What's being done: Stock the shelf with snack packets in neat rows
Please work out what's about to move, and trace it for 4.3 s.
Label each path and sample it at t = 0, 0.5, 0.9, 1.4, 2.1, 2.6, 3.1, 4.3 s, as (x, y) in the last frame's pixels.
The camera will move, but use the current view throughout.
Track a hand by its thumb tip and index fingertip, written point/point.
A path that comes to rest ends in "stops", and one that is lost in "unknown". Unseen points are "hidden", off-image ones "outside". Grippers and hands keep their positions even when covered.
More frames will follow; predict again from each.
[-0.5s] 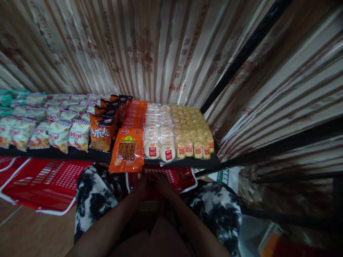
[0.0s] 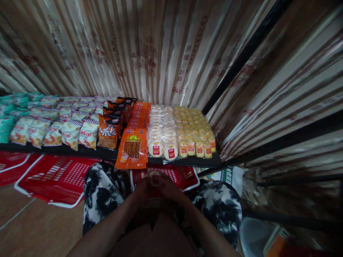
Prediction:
round white rice cracker packet with red label: (155, 179) (158, 184) (159, 180) (157, 159) (155, 153) (156, 151) (156, 149) (156, 148)
right hand: (157, 184)/(151, 179) (166, 183)/(165, 174) (166, 181)/(164, 179) (165, 161)/(165, 162) (162, 155)/(160, 152) (169, 157)/(169, 148) (168, 154)/(169, 144) (167, 153)/(170, 143)

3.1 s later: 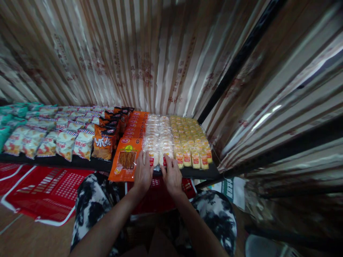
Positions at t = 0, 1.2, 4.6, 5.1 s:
left hand: (151, 165)/(148, 151) (151, 162)/(148, 148) (152, 188)/(149, 186) (147, 193)/(144, 187)

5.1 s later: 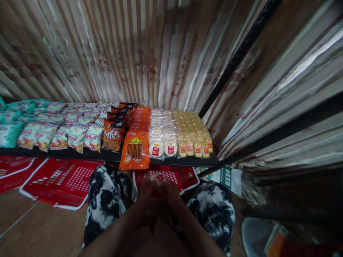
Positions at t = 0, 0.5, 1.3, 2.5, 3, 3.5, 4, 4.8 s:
round white rice cracker packet with red label: (158, 181) (159, 184) (164, 181) (173, 153) (172, 152) (172, 150) stops
left hand: (154, 181)/(151, 176) (154, 186)/(150, 172) (159, 183)/(161, 171) (165, 171)/(171, 158) (165, 171)/(171, 160) (161, 164)/(163, 150) (162, 163)/(163, 149) (168, 150)/(166, 139)

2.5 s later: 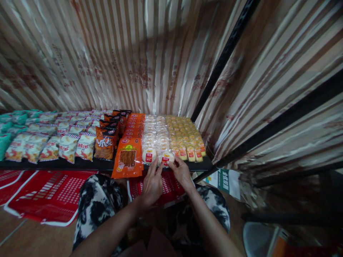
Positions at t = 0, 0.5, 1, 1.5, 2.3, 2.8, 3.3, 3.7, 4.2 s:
left hand: (158, 177)/(164, 164) (159, 178)/(165, 166) (154, 170)/(155, 155) (156, 169)/(156, 155) (161, 155)/(159, 144) (164, 155)/(160, 144) (165, 155)/(160, 145) (166, 154)/(161, 143) (167, 153)/(161, 144)
right hand: (168, 162)/(168, 159) (170, 161)/(175, 150) (167, 163)/(166, 155) (166, 163)/(165, 153) (166, 162)/(165, 153) (171, 162)/(168, 153) (152, 136)/(150, 132) (148, 133)/(146, 128) (148, 133)/(147, 128)

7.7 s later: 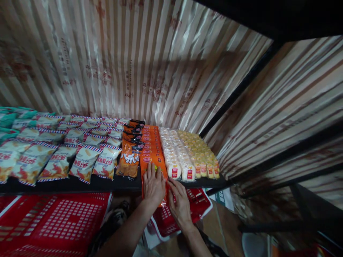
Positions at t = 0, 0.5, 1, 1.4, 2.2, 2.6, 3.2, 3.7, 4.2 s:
left hand: (163, 177)/(160, 167) (161, 163)/(158, 155) (163, 164)/(158, 155) (163, 165)/(159, 155) (155, 165)/(151, 156) (154, 160)/(151, 153) (155, 159)/(152, 152) (156, 160)/(152, 151) (157, 163)/(156, 155)
right hand: (171, 191)/(167, 181) (173, 195)/(173, 184) (176, 191)/(175, 181) (176, 190)/(174, 181) (171, 196)/(168, 189) (159, 197)/(156, 184) (158, 189)/(156, 178) (157, 187)/(156, 176) (157, 186)/(156, 175)

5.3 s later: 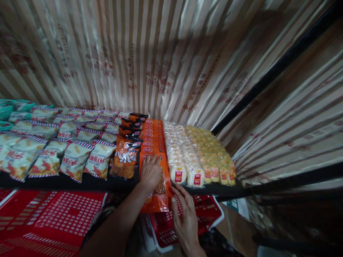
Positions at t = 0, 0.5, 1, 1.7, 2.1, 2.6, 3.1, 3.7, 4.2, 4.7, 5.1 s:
left hand: (160, 166)/(161, 156) (158, 171)/(157, 163) (161, 172)/(158, 163) (159, 171)/(157, 162) (160, 171)/(158, 163) (154, 168)/(152, 156) (154, 167)/(151, 156) (155, 165)/(152, 154) (155, 163)/(153, 153) (155, 162)/(153, 152) (157, 164)/(159, 156)
right hand: (173, 199)/(172, 187) (176, 200)/(174, 189) (173, 199)/(170, 188) (171, 197)/(168, 188) (175, 198)/(173, 187) (167, 196)/(162, 182) (155, 186)/(156, 172) (157, 183)/(156, 170) (158, 180)/(156, 168) (158, 180)/(158, 167) (162, 198)/(157, 183)

